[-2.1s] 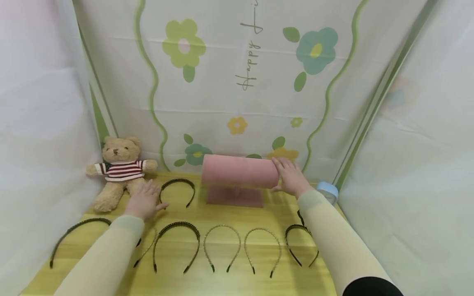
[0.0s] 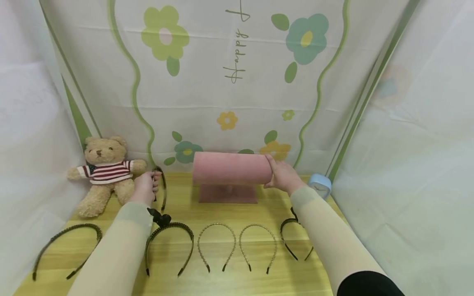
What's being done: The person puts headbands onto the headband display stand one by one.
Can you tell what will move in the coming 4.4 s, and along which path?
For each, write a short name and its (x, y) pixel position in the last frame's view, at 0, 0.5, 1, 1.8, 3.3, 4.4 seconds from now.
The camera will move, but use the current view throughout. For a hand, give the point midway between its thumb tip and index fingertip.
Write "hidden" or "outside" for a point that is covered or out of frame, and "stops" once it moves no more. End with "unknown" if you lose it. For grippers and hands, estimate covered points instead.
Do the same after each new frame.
dark toothed headband: (162, 178) (154, 178) (157, 173) (162, 166) (198, 165) (201, 168)

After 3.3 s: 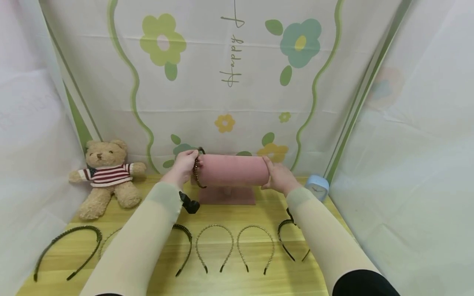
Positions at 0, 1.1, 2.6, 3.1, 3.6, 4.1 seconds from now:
dark toothed headband: (196, 167) (198, 169) (220, 168) (234, 169) (241, 169) (242, 170)
left hand: (196, 150) (206, 158) (221, 165) (236, 166) (243, 166) (225, 153)

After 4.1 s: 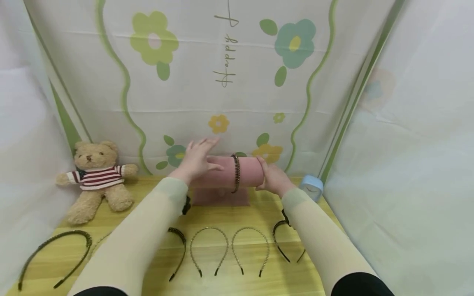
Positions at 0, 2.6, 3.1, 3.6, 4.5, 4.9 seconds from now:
dark toothed headband: (65, 234) (68, 201) (114, 170) (135, 165) (150, 176) (153, 182)
left hand: (219, 154) (38, 212) (90, 174) (127, 166) (144, 175) (156, 170)

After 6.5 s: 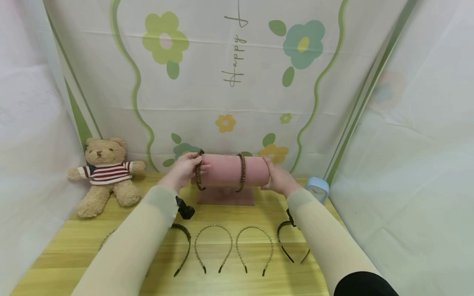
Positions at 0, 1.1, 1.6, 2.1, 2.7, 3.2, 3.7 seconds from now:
dark toothed headband: (199, 169) (202, 169) (203, 168) (215, 168) (226, 169) (229, 169) (232, 170)
left hand: (200, 155) (197, 154) (203, 167) (215, 166) (226, 167) unknown

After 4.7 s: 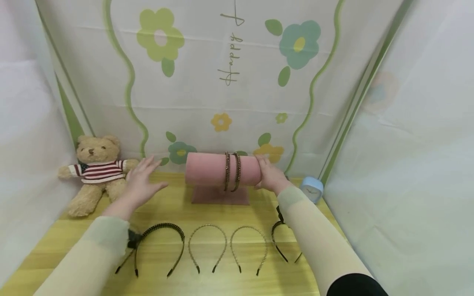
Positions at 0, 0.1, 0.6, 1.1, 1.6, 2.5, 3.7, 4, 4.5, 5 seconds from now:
thin pale twisted headband: (134, 227) (134, 227) (119, 224) (117, 224) (118, 225) (117, 198) (141, 175) (146, 184) (159, 174) (171, 167)
left hand: (163, 173) (151, 182) (116, 227) (107, 228) (105, 230) (106, 200) (140, 175) (154, 172) (162, 164) (174, 154)

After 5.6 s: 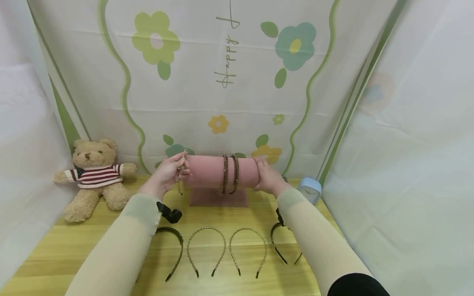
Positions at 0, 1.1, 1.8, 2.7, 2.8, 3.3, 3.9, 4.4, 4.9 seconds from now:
thin pale twisted headband: (181, 169) (195, 170) (196, 169) (211, 170) (212, 171) (217, 170) stops
left hand: (183, 155) (196, 158) (196, 167) (213, 168) (214, 168) (217, 168) (217, 164) (163, 194) (152, 232)

